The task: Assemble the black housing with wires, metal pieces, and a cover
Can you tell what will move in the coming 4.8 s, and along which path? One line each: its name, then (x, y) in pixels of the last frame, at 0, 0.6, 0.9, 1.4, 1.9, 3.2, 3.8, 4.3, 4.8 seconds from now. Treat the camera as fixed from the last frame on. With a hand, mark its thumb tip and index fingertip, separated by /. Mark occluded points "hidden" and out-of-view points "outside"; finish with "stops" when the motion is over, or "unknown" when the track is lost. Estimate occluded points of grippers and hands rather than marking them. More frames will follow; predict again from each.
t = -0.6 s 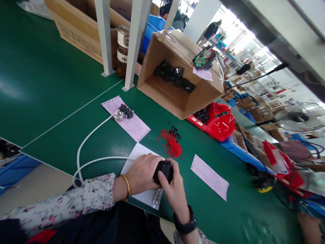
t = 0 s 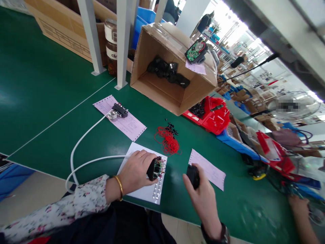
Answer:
black housing with circuit board and white cable: (155, 168) (154, 173) (158, 173) (158, 171) (161, 171) (165, 169) (150, 161) (151, 162) (147, 167)
black plastic cover: (193, 176) (192, 178) (192, 178) (190, 177) (188, 176) (170, 168) (157, 162) (155, 163) (151, 170)
dark metal tweezers: hidden (162, 164) (177, 169) (183, 167) (189, 183) hidden (164, 169) (162, 170) hidden
left hand: (158, 179)/(157, 160) (156, 179)/(158, 163) (160, 183)/(163, 163) (160, 180)/(165, 165) (162, 181)/(168, 165) (169, 176)/(169, 156) (153, 166)/(154, 147) (155, 152)/(154, 156) (151, 158)/(152, 159)
right hand: (183, 175)/(190, 165) (160, 164)/(158, 163) (169, 166)/(167, 170) (175, 166)/(175, 164) (188, 170)/(183, 163) (172, 168)/(170, 157) (153, 167)/(154, 164) (151, 168)/(152, 162) unknown

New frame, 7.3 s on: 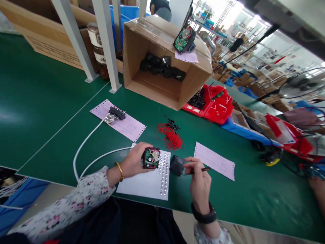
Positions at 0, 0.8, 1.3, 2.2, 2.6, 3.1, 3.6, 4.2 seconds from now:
black housing with circuit board and white cable: (151, 158) (151, 157) (151, 158) (151, 157) (151, 156) (161, 164) (161, 164) (145, 162)
black plastic cover: (177, 165) (177, 160) (177, 160) (177, 160) (177, 160) (182, 167) (165, 164) (149, 165)
dark metal tweezers: (200, 170) (177, 167) (177, 166) (176, 163) (180, 163) (185, 162) (175, 164) (161, 166)
left hand: (154, 169)/(153, 148) (155, 168)/(153, 148) (154, 169)/(152, 148) (155, 168)/(153, 148) (154, 169)/(152, 146) (165, 177)/(162, 154) (166, 174)/(163, 154) (146, 166)/(149, 151)
right hand: (193, 164)/(184, 165) (169, 162)/(168, 161) (167, 162)/(167, 161) (167, 159)/(167, 160) unknown

